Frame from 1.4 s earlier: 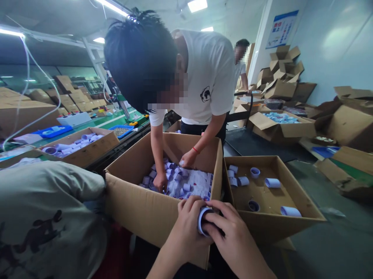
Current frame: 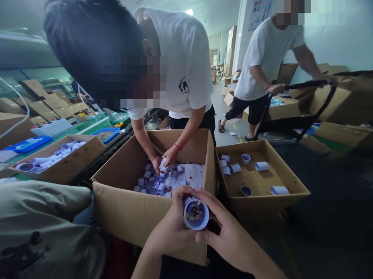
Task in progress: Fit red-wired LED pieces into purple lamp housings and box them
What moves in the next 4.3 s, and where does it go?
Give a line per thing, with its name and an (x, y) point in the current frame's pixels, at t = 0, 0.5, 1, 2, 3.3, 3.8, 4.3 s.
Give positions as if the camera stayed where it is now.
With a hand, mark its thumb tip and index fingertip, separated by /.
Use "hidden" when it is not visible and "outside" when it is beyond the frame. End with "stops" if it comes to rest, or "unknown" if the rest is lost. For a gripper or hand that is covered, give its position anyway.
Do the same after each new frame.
purple lamp housing: (196, 214) (208, 210) (202, 210) (242, 175) (266, 183) stops
red-wired LED piece: (195, 212) (204, 213) hidden hidden hidden hidden hidden
left hand: (204, 232)/(190, 194) (204, 211)/(195, 193) (199, 212)/(193, 201) (179, 183)/(174, 181) unknown
right hand: (194, 235)/(193, 194) (202, 220)/(199, 196) (201, 218)/(196, 198) (242, 178)/(243, 165) unknown

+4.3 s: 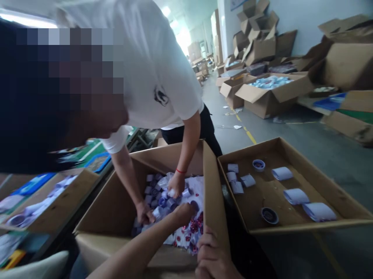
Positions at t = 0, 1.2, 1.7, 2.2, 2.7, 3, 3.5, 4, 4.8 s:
right hand: (191, 267)/(190, 267) outside outside unknown

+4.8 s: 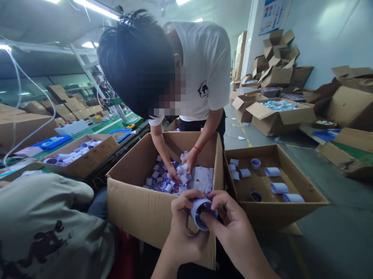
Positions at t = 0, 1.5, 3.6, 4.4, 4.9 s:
purple lamp housing: (203, 214) (216, 217) (207, 207) (206, 198) (203, 192)
red-wired LED piece: (203, 213) hidden hidden (205, 197) hidden
left hand: (205, 224)/(194, 211) (217, 222)/(202, 203) (215, 208)/(200, 193) (206, 199)/(199, 194) (199, 198)/(201, 196)
right hand: (203, 213)/(212, 213) (219, 226)/(213, 204) (215, 211)/(207, 195) (210, 204)/(207, 188) unknown

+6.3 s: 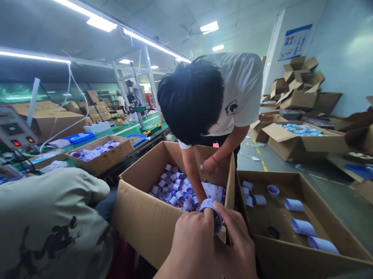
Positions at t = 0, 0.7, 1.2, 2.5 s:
purple lamp housing: (211, 215) (221, 207) (230, 207) (234, 203)
left hand: (206, 225)/(207, 224) (213, 217)/(218, 219) (223, 210)/(226, 215) (224, 191)/(220, 195)
right hand: (213, 222)/(215, 206) (230, 214)/(224, 199) (235, 215)/(234, 197) (233, 201)/(237, 199)

